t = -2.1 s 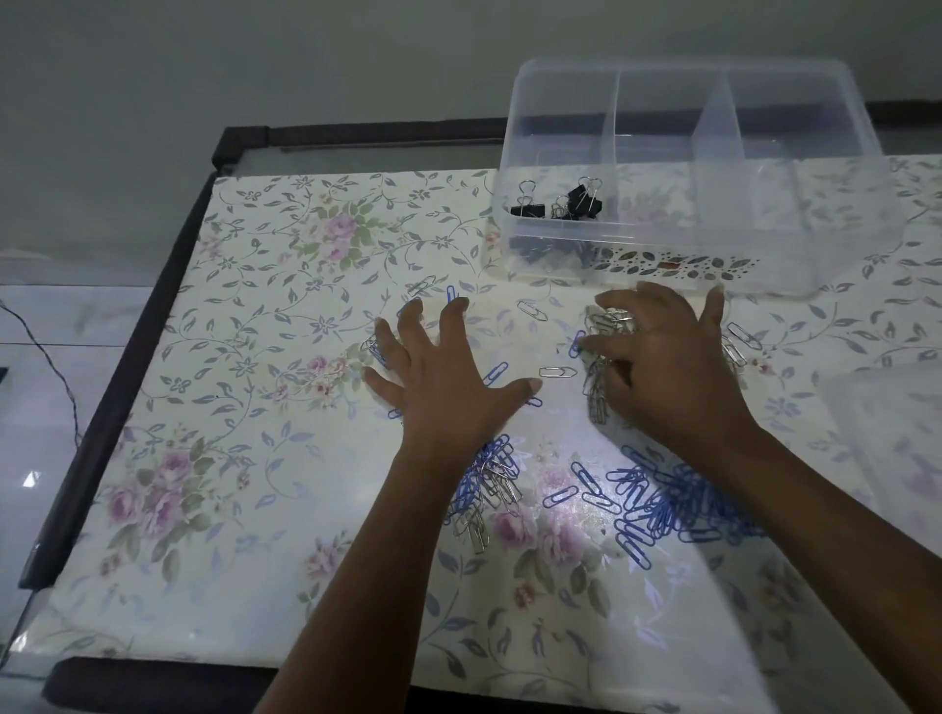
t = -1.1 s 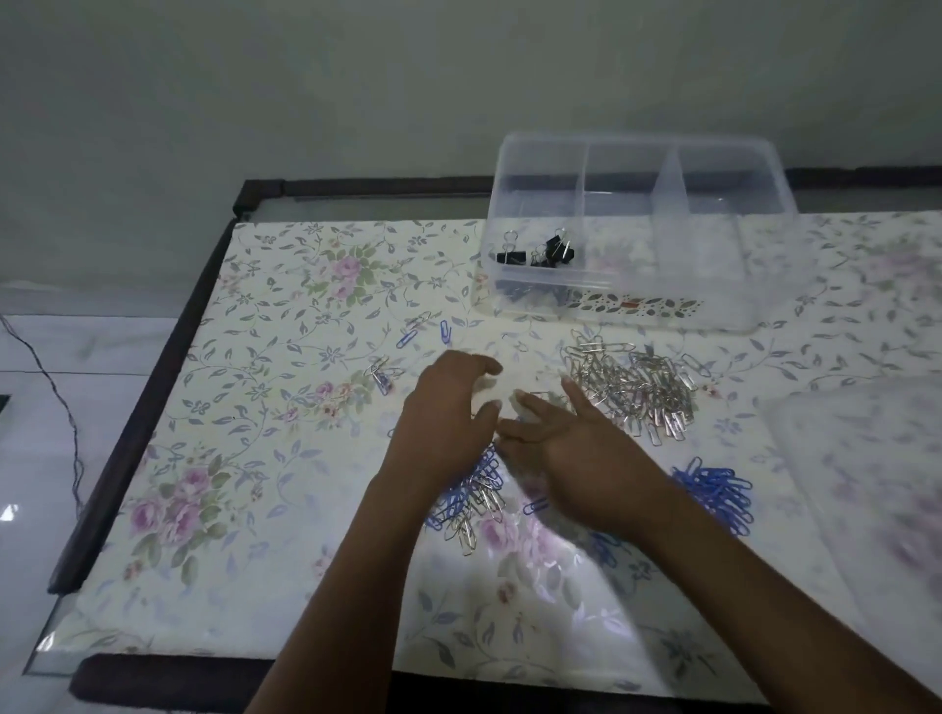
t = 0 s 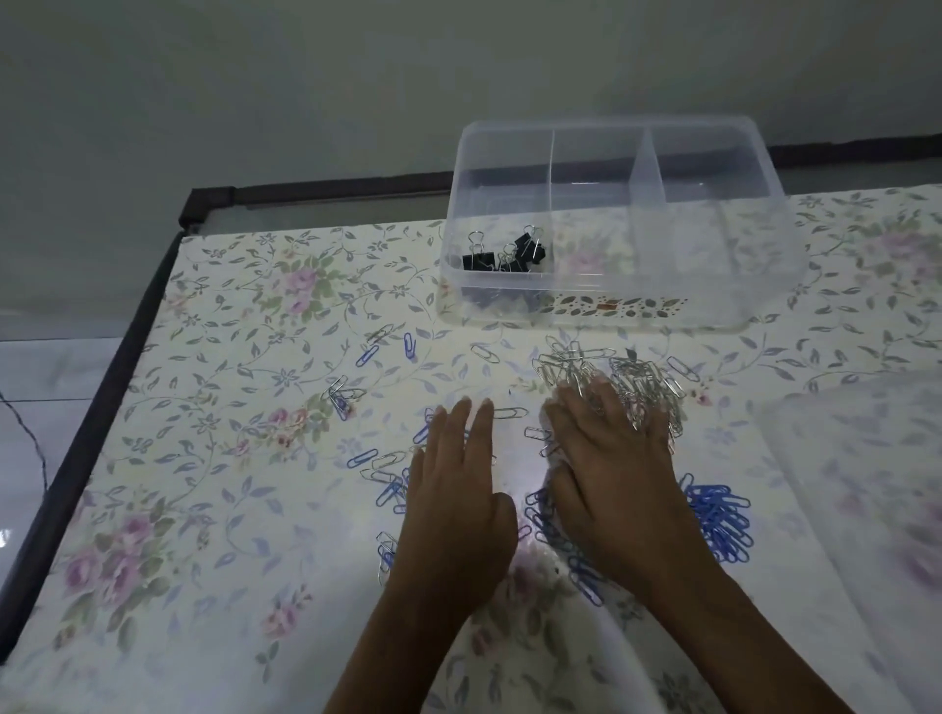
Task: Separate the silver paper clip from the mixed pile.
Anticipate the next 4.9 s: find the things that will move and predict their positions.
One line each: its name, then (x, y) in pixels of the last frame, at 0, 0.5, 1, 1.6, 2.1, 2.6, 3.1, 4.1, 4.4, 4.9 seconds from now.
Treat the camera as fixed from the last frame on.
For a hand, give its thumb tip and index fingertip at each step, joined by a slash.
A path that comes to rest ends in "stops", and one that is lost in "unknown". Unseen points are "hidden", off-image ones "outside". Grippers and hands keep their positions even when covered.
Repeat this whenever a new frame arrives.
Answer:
mixed pile of blue and silver paper clips: (405, 483) (464, 458) (448, 453) (475, 482) (487, 474) (488, 476) (489, 480) (481, 486) (481, 486) (473, 494)
left hand: (493, 487)/(480, 390) (437, 442)/(448, 402) (497, 461)/(467, 384) (462, 450)/(456, 421) (468, 459)/(473, 418) (487, 462)/(494, 426) (476, 471)/(509, 425) (488, 478)/(523, 445) (494, 471)/(511, 415) (498, 481)/(531, 439)
right hand: (561, 456)/(555, 405) (540, 465)/(517, 424) (556, 454)/(547, 422) (550, 464)/(526, 430) (554, 461)/(538, 463) (527, 454)/(530, 463) (540, 474)/(521, 489) (549, 468)/(536, 476) (548, 467)/(532, 471) (546, 457)/(531, 418)

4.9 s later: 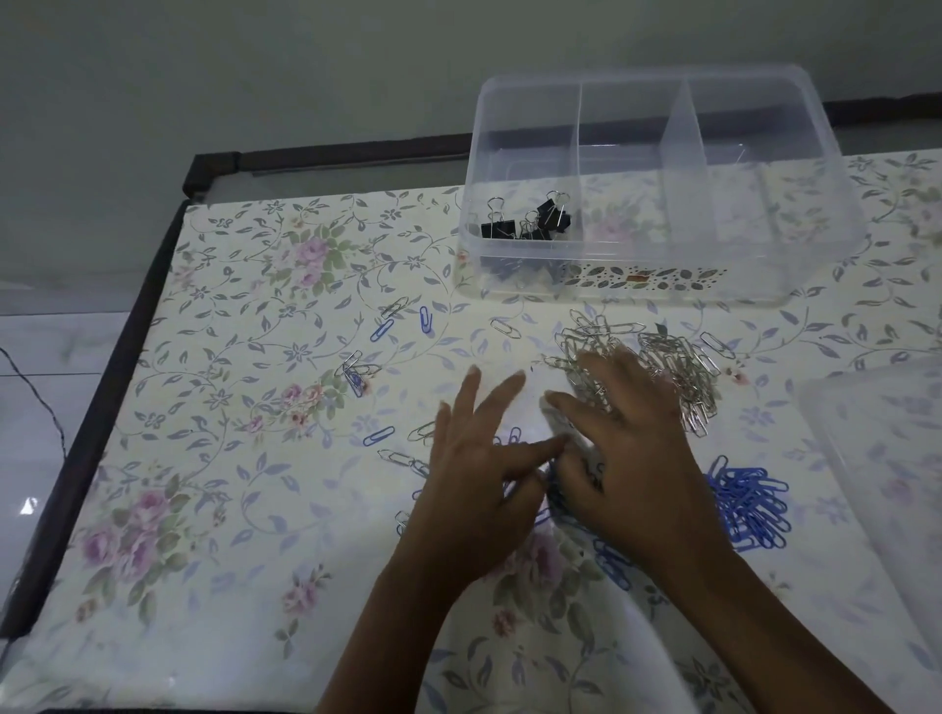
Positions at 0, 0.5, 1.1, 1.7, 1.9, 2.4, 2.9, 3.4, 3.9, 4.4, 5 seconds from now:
pile of silver paper clips: (645, 368) (645, 368) (645, 368) (645, 368) (645, 368) (645, 368) (645, 368) (645, 368) (645, 368) (614, 378) (580, 376)
mixed pile of blue and silver paper clips: (494, 475) (486, 481) (482, 490) (465, 512) (467, 516) (482, 514) stops
left hand: (521, 462)/(555, 418) (474, 426)/(459, 386) (505, 440)/(457, 365) (510, 470)/(457, 354) (522, 491)/(451, 358) (473, 431)/(430, 364) (465, 431)/(429, 370) (512, 429)/(449, 354) (531, 426)/(503, 367) (504, 417)/(483, 365) (489, 406)/(468, 340)
right hand: (572, 437)/(555, 396) (567, 458)/(536, 452) (564, 462)/(539, 432) (511, 493)/(474, 437) (530, 466)/(511, 431) (533, 491)/(494, 449) (511, 499)/(492, 465) (566, 465)/(532, 438) (605, 505)/(566, 485) (584, 410)/(606, 335) (562, 407)/(572, 332)

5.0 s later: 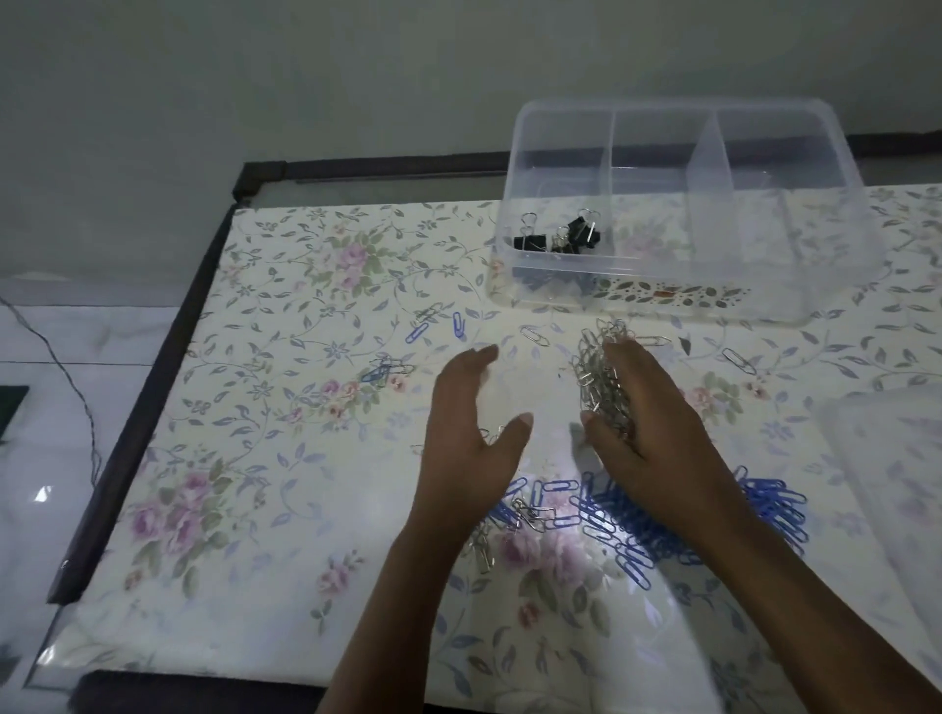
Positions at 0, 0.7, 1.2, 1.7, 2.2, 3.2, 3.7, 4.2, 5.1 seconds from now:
pile of silver paper clips: (606, 383) (601, 363) stops
left hand: (520, 406)/(502, 344) (457, 402)/(417, 351) (448, 403)/(430, 364) (405, 408)/(385, 340) (486, 420)/(490, 356) (495, 423)/(502, 362) (520, 431)/(527, 374) (506, 422)/(502, 361) (526, 426)/(522, 416)
right hand: (588, 411)/(599, 341) (538, 435)/(517, 399) (516, 414)/(500, 376) (410, 358)/(398, 322) (499, 412)/(487, 348) (568, 439)/(556, 416) (593, 472)/(581, 446) (608, 499)/(569, 433) (557, 431)/(553, 428)

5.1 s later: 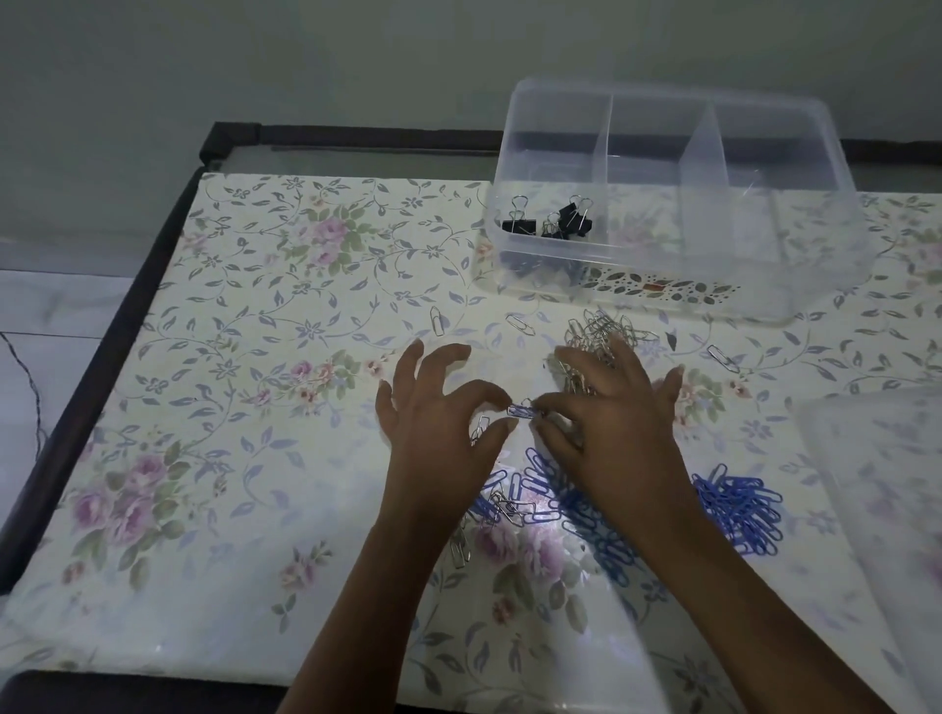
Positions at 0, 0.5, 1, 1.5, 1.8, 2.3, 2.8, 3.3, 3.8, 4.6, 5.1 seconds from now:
blue paper clip: (520, 411) (517, 400) (516, 388) (521, 391) (523, 395) (524, 383) (528, 387) (530, 385) (512, 380) (508, 382) (522, 395)
linked silver paper clips: (533, 414) (536, 397) (525, 380) (527, 377) (530, 382) (532, 377) (529, 375) (535, 382) (530, 388) (534, 376) (537, 390)
left hand: (510, 417)/(506, 407) (488, 400)/(489, 406) (486, 381)/(486, 389) (495, 384)/(497, 390) (490, 384)/(493, 392) (500, 385)/(497, 390) (511, 390)/(512, 390) (525, 394)/(520, 381) (493, 376)/(493, 358) (473, 381)/(496, 372) (495, 389)/(514, 385)
right hand: (541, 424)/(536, 421) (553, 393)/(551, 401) (559, 377)/(553, 399) (544, 393)/(542, 409) (562, 386)/(562, 396) (556, 377)/(551, 388) (549, 385)/(544, 402) (545, 394)/(552, 409) (545, 400)/(545, 423) (553, 378)/(547, 386) (545, 372)/(538, 385)

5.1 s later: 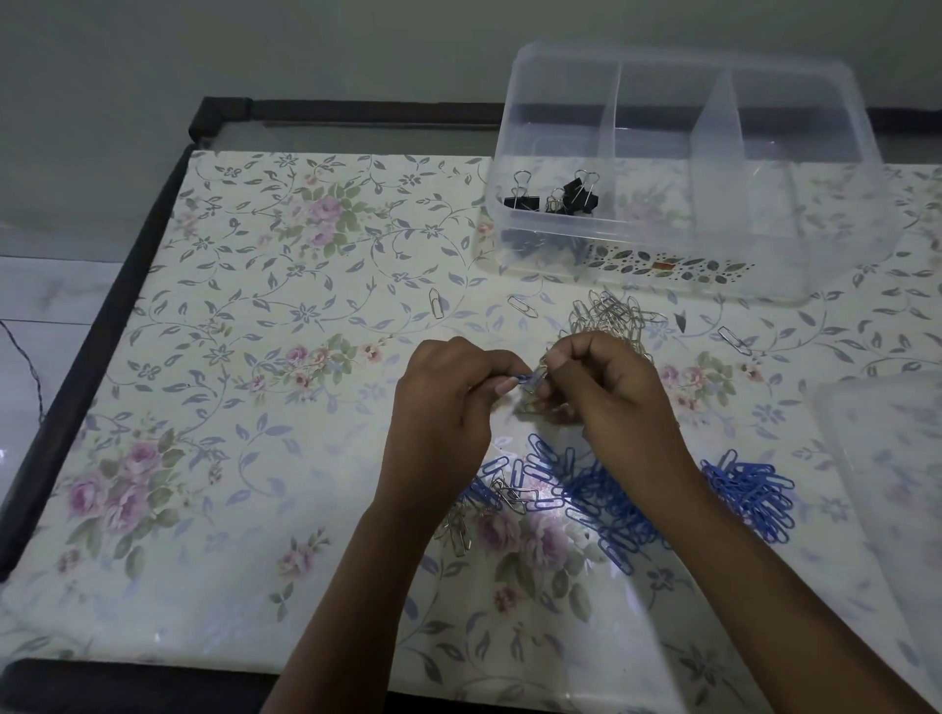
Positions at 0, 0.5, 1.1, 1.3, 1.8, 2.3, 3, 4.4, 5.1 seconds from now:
blue paper clip: (524, 380) (526, 384) (535, 378) (531, 373) (509, 356) (526, 370) (507, 356) (523, 366) (525, 392)
linked silver paper clips: (540, 374) (550, 384) (541, 400) (537, 395) (524, 364) (543, 370) (550, 356) (532, 364) (528, 374)
left hand: (496, 373)/(516, 369) (493, 376)/(518, 373) (498, 372)/(513, 375) (495, 370)/(511, 367) (478, 353)/(493, 352) (492, 365)/(505, 365) (476, 358)/(490, 351) (511, 359)/(531, 357) (524, 357)/(528, 389)
right hand: (549, 355)/(541, 369) (553, 356)/(546, 373) (536, 369)/(535, 384) (536, 364)/(530, 373) (534, 371)/(526, 336) (550, 363)/(537, 355) (564, 352)/(544, 350) (534, 363)/(525, 353) (526, 379)/(526, 373)

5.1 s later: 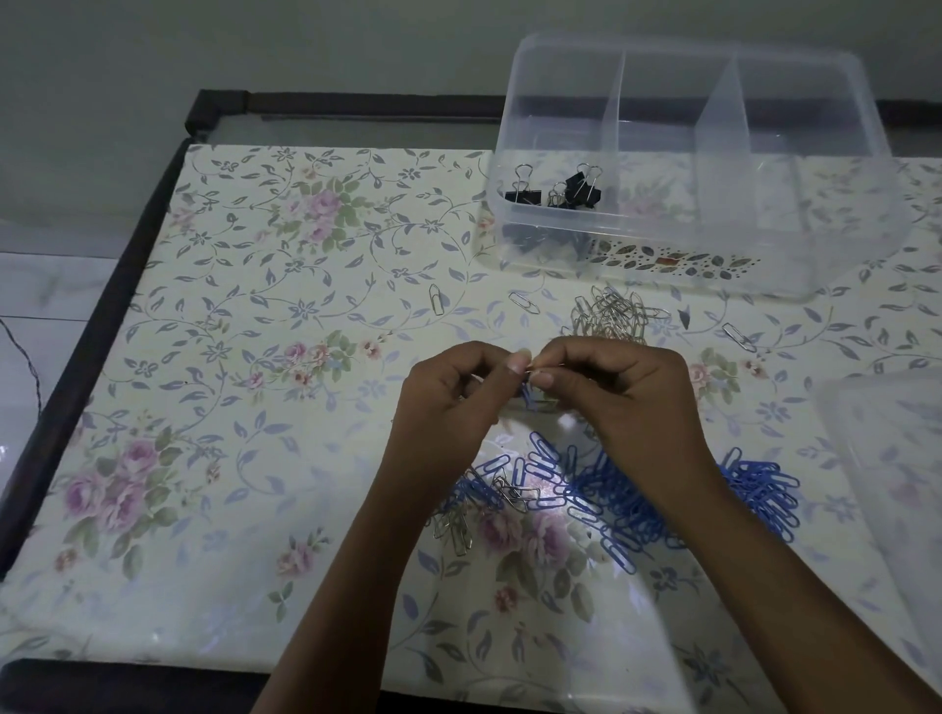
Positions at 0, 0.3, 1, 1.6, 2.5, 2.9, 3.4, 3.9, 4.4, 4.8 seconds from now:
blue paper clip: (527, 390) (541, 366) (500, 349) (522, 358) (536, 390) hidden hidden hidden hidden hidden
linked silver paper clips: (530, 371) (538, 362) (529, 357) (539, 392) (581, 374) (590, 372) (547, 374) (523, 364) (532, 364) (518, 373)
left hand: (526, 354)/(530, 387) (524, 363)/(539, 385) (476, 344)/(480, 358) (491, 350)/(490, 367) (520, 384)/(514, 394) (574, 440)/(568, 446) (544, 366)/(552, 362) (504, 349)/(512, 346) (511, 365)/(521, 371) (508, 357)/(517, 371)
right hand: (528, 377)/(529, 370) (546, 367)/(542, 354) (534, 373)/(536, 355) (538, 378)/(532, 364) (577, 353)/(579, 345) (577, 343)/(583, 332) (539, 393)/(557, 360) (550, 370)/(544, 347) (549, 365)/(548, 348) (529, 388)/(525, 381)

